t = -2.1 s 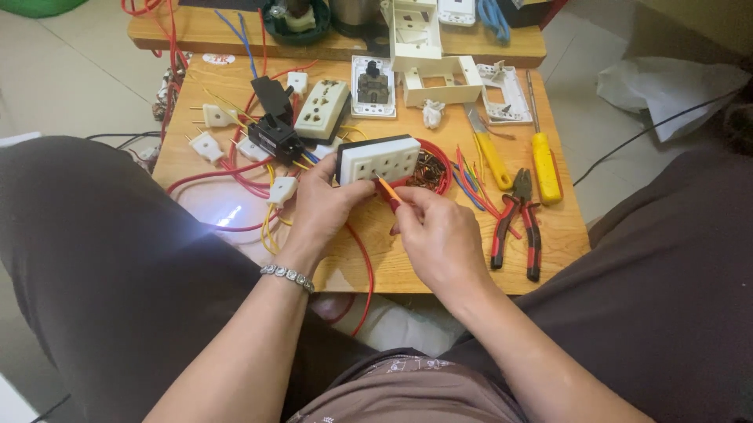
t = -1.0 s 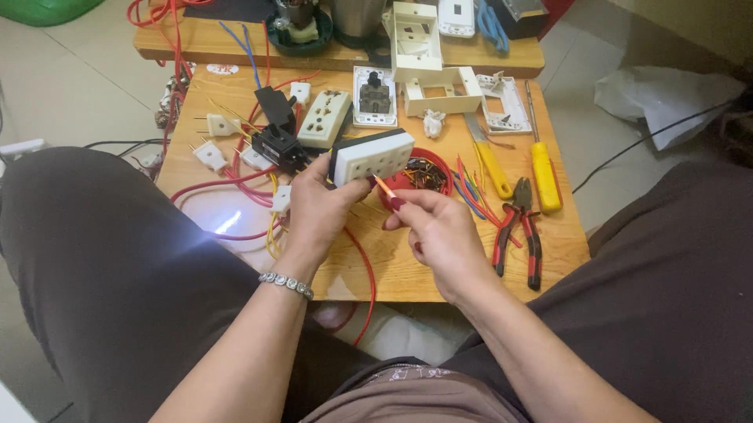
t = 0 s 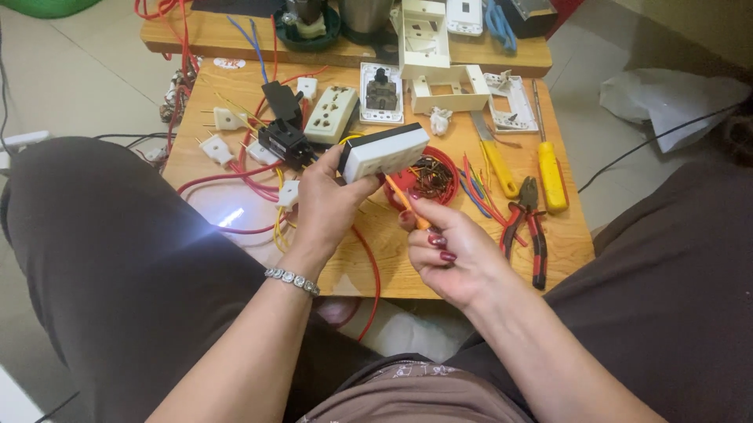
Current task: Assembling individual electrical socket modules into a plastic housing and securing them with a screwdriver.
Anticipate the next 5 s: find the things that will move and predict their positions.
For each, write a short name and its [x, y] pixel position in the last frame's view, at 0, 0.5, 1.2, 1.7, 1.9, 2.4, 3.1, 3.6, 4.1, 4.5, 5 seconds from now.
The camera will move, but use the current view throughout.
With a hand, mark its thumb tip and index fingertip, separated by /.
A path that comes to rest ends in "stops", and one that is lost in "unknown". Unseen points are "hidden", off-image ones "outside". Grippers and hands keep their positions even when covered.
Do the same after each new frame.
white power strip with black back and yellow cord: [385, 152] [379, 151] [403, 168] [440, 159] [446, 152] [510, 134] [400, 162] [369, 166] [255, 153] [268, 160] [256, 164]
small orange screwdriver: [406, 203] [414, 217] [452, 162] [469, 208] [473, 208] [505, 199] [440, 183] [417, 189] [402, 196] [400, 195] [408, 189]
left hand: [378, 183]/[365, 151] [373, 180]/[360, 153] [353, 154]/[377, 178] [331, 143]/[351, 150] [346, 156]/[355, 155] [399, 202]/[399, 202] [298, 171]/[247, 129] [386, 166]/[344, 158] [271, 150]/[200, 137] [286, 172]/[235, 148] [301, 179]/[258, 141]
right hand: [410, 194]/[408, 200] [406, 192]/[397, 190] [419, 178]/[442, 134] [480, 149]/[457, 175] [491, 144]/[460, 173] [532, 139]/[510, 158] [405, 181]/[424, 179] [372, 199]/[406, 169] [371, 205]/[397, 170] [380, 204]/[394, 181] [396, 206]/[404, 185]

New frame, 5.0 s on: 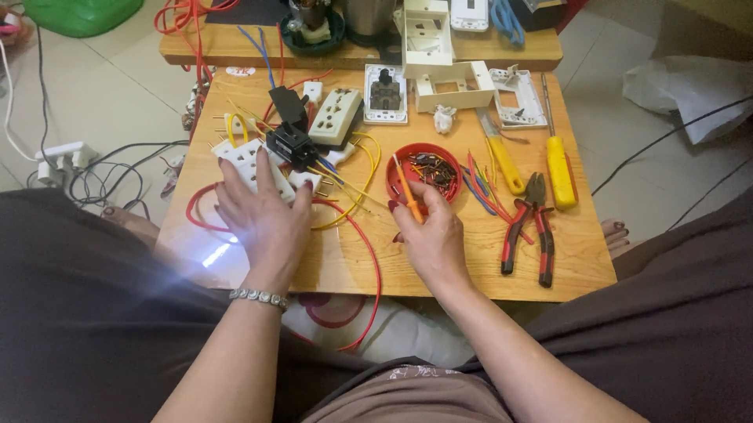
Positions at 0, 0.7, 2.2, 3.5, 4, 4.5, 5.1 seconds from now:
white power strip with black back and yellow cord: [256, 173] [238, 209] stops
small orange screwdriver: [408, 192] [452, 187] [465, 158] hidden [491, 181] stops
crumpled white tissue: [444, 119] [444, 119] [444, 119] [440, 103] [440, 104] [422, 132] [442, 224]
cream plastic housing box: [427, 43] [427, 43] [427, 43] [427, 43] [423, 59] [392, 92] [338, 157]
left hand: [303, 186]/[260, 150] [372, 210]/[361, 183] [384, 199]/[380, 183] [381, 171]/[385, 153] [380, 171]/[384, 152] [388, 172]/[355, 134] [338, 171]/[312, 173]
right hand: [396, 209]/[405, 188] [439, 209]/[441, 187] [453, 169]/[451, 163] [455, 104]/[467, 106] [451, 94]/[458, 60] [426, 153]/[431, 124] [433, 232]/[438, 211]

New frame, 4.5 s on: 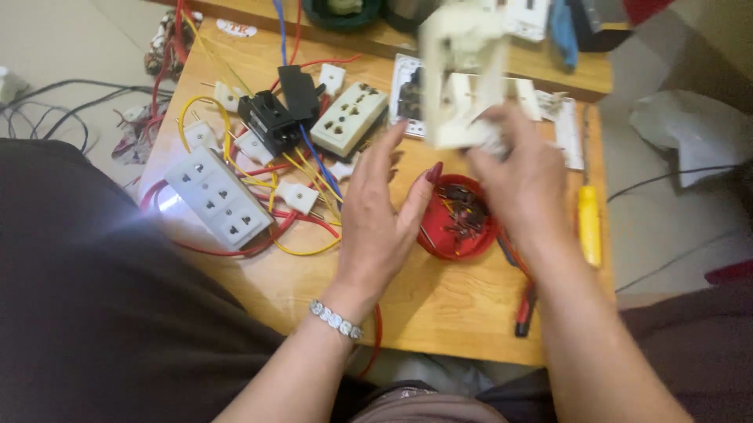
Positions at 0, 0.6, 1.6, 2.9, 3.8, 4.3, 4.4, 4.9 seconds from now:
crumpled white tissue: [492, 141] [491, 258] [548, 258] [527, 242] [457, 258] [435, 299] [438, 267] [441, 307]
cream plastic housing box: [464, 80] [377, 150] [449, 298] [489, 292] [461, 289] [478, 279] [460, 291] [488, 281]
left hand: [434, 179]/[402, 123] [373, 168]/[332, 154] [434, 257]/[410, 240] [436, 305]/[432, 224] [437, 304]/[432, 226] [436, 297]/[434, 225] stops
right hand: [474, 156]/[487, 121] [464, 251]/[473, 226] [518, 243]/[532, 232] [512, 235]/[516, 223] [454, 239]/[451, 232] [441, 276]/[439, 268] [443, 252]/[444, 245] [443, 281]/[445, 271]

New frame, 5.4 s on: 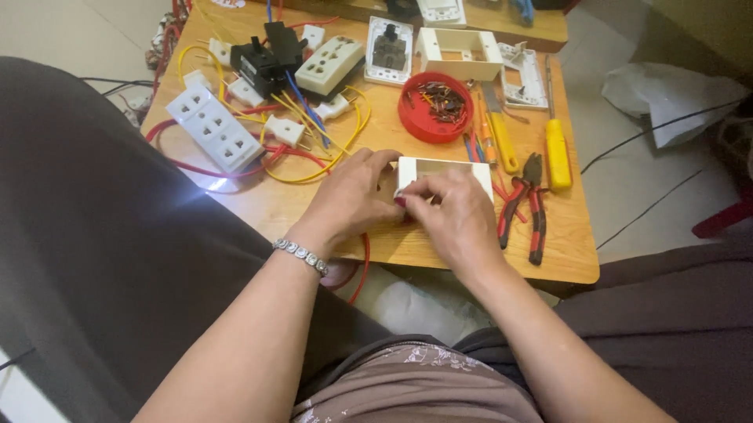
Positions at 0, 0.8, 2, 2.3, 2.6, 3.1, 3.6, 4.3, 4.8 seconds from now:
crumpled white tissue: [400, 195] [466, 207] [473, 156] [478, 197] [470, 152] [473, 159] [484, 137] [404, 156] [422, 158]
cream plastic housing box: [444, 180] [438, 182] [441, 183] [440, 181] [442, 181] [441, 184] [441, 163] [440, 173] [448, 175]
left hand: [402, 216]/[397, 159] [393, 217]/[391, 154] [415, 213]/[410, 150] [416, 212]/[408, 149] [419, 212]/[408, 148] [418, 214]/[409, 150] [407, 195]/[410, 130] [408, 201]/[404, 158] [412, 205]/[410, 167]
right hand: [405, 201]/[406, 196] [476, 209]/[473, 202] [478, 164]/[476, 157] [486, 204]/[482, 195] [474, 159]/[476, 154] [478, 165]/[477, 160] [490, 146]/[490, 139] [407, 171]/[408, 162] [421, 170]/[424, 167]

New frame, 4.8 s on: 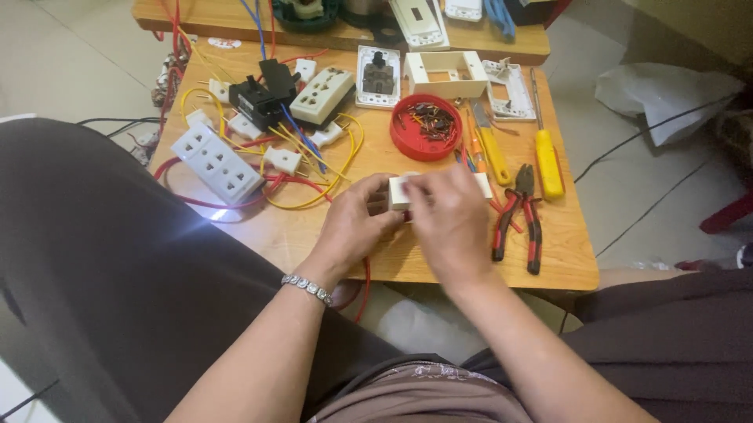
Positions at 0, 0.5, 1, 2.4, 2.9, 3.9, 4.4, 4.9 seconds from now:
crumpled white tissue: [408, 179] [454, 169] [460, 169] [414, 145] [442, 150] [411, 167] [391, 169] [476, 155]
cream plastic housing box: [435, 192] [421, 195] [423, 193] [413, 173] [417, 182] [406, 184] [396, 188] [421, 175]
left hand: [403, 223]/[399, 187] [401, 221]/[394, 185] [403, 221]/[395, 184] [430, 202]/[415, 152] [423, 202]/[408, 168] [421, 204]/[411, 171] [416, 203]/[409, 174] [435, 191]/[408, 153]
right hand: [408, 191]/[410, 187] [457, 179]/[459, 177] [460, 179]/[465, 178] [422, 156]/[418, 150] [448, 154]/[449, 151] [416, 175]/[414, 171] [398, 176]/[398, 171] [483, 159]/[486, 153]

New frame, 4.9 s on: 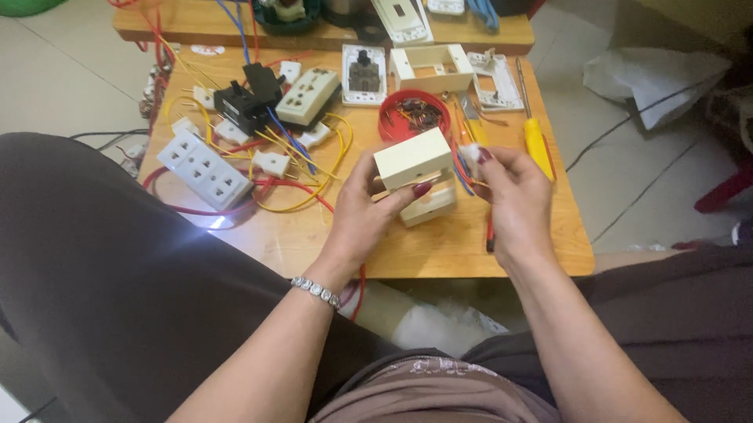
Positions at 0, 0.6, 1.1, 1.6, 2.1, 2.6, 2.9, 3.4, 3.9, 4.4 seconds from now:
crumpled white tissue: [471, 154] [449, 153] [442, 168] [448, 165] [410, 161] [384, 173] [457, 147] [422, 157] [384, 177] [474, 150]
cream plastic housing box: [416, 175] [410, 179] [436, 216] [421, 178] [405, 180] [435, 172] [421, 177] [415, 178] [441, 170] [432, 176]
left hand: [430, 191]/[404, 154] [422, 165]/[395, 136] [418, 214]/[410, 171] [412, 201]/[393, 160] [406, 204]/[392, 167] [403, 203]/[391, 167] [411, 202]/[392, 167] [408, 204]/[394, 168] [407, 201]/[395, 168] [414, 204]/[399, 168]
right hand: [478, 157]/[480, 151] [456, 159]/[455, 144] [451, 174]/[449, 163] [457, 171]/[457, 164] [419, 167]/[415, 166] [390, 174]/[390, 173] [461, 153]/[462, 153] [429, 156]/[428, 166] [390, 179]/[391, 176] [481, 153]/[480, 152]

